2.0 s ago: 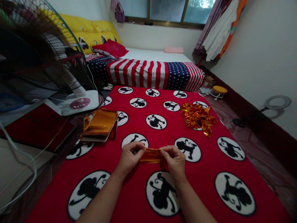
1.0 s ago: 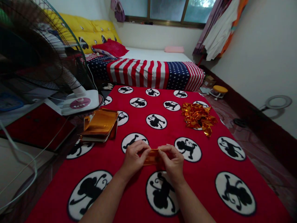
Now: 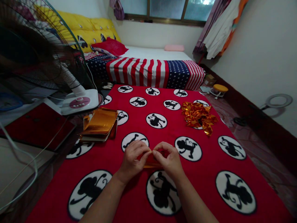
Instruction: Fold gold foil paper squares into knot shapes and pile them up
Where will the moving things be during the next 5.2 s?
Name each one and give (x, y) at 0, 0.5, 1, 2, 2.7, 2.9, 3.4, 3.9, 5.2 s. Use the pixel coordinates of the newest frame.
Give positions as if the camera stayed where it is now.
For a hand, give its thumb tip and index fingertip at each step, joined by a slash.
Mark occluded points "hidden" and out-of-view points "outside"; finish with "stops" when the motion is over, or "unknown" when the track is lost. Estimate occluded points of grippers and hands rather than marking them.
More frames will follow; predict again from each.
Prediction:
left hand: (150, 152)/(151, 153) (151, 150)/(150, 151) (148, 150)/(149, 151) (149, 151)/(150, 155) (145, 148)/(145, 149) (144, 148)/(146, 149) (144, 148)/(146, 150) (146, 149)/(148, 151) (140, 151)/(142, 152)
right hand: (154, 151)/(154, 154) (155, 149)/(155, 154) (157, 150)/(157, 154) (157, 151)/(156, 154) (164, 149)/(163, 152) (164, 149)/(163, 152) (162, 151)/(161, 153) (156, 152)/(155, 154) (157, 151)/(156, 155)

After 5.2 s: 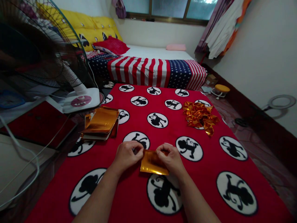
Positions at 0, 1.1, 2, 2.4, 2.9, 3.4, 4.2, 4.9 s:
gold foil paper square: (154, 162) (151, 158) (151, 159) (152, 159) (151, 159) (151, 159) (150, 157) (154, 142)
left hand: (141, 150)/(143, 151) (145, 146)/(146, 149) (148, 147)/(149, 150) (151, 153)/(150, 144) (150, 153)/(147, 141) (151, 154)/(147, 142) (148, 150)/(141, 141) (152, 136)/(144, 130)
right hand: (158, 151)/(157, 154) (167, 147)/(167, 149) (154, 151)/(155, 147) (155, 152)/(159, 145) (152, 153)/(155, 143) (153, 153)/(156, 144) (160, 151)/(163, 143) (160, 138)/(160, 136)

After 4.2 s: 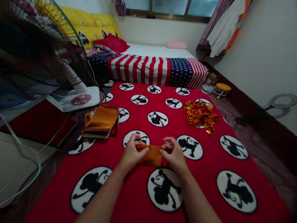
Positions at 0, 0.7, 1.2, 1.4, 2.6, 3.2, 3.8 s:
gold foil paper square: (151, 155) (154, 141) (154, 144) stops
left hand: (148, 148)/(142, 140) (152, 135)/(145, 128) (154, 139)/(149, 128) (154, 139)/(148, 129) (149, 138)/(142, 128) (153, 141)/(148, 130) (146, 138)/(140, 127)
right hand: (160, 150)/(163, 142) (160, 136)/(160, 135) (157, 139)/(158, 141) stops

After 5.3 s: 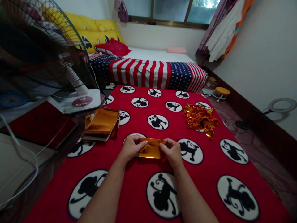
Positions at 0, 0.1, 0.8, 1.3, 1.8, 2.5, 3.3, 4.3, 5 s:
gold foil paper square: (151, 148) (151, 148) (149, 142) (151, 140) (151, 142) (159, 133) (145, 146) (151, 155) (151, 149)
left hand: (149, 142)/(148, 143) (149, 142)/(148, 143) (145, 138)/(144, 136) (137, 131)/(142, 139) (145, 136)/(146, 140) (149, 138)/(142, 127) (136, 141)/(142, 141) (146, 148)/(151, 147) (147, 157)/(149, 157)
right hand: (160, 144)/(161, 147) (160, 144)/(161, 147) (160, 142)/(161, 143) (162, 142)/(163, 143) (159, 145)/(158, 143) (167, 141)/(163, 139) (164, 143)/(162, 132) (166, 160)/(154, 154) (161, 156)/(157, 156)

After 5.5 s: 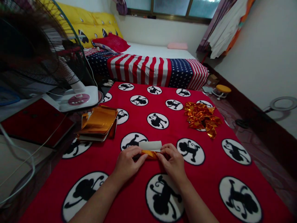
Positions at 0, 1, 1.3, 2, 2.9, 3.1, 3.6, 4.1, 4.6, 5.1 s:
left hand: (145, 154)/(145, 156) (143, 153)/(142, 157) (144, 153)/(143, 156) (141, 153)/(140, 157) (139, 151)/(138, 156) (139, 151)/(138, 156) (139, 151)/(138, 156) (139, 152)/(138, 157) (139, 152)/(141, 149) (144, 155)/(154, 153)
right hand: (159, 152)/(159, 156) (162, 151)/(162, 155) (162, 152)/(162, 156) (161, 151)/(163, 155) (162, 149)/(163, 154) (162, 149)/(163, 154) stops

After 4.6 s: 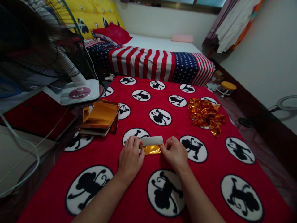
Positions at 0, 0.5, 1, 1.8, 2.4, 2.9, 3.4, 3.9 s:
left hand: (141, 148)/(143, 145) (146, 151)/(156, 150) (152, 150)/(156, 147) (152, 152)/(157, 147) (152, 151)/(157, 147) (154, 153)/(158, 146) (154, 154)/(157, 145) (155, 149)/(158, 141)
right hand: (163, 145)/(166, 150) (164, 145)/(166, 149) (165, 145)/(167, 149) (156, 150)/(163, 145) (166, 150)/(167, 146) (161, 144)/(164, 144) (160, 147)/(162, 146) (161, 144)/(162, 147)

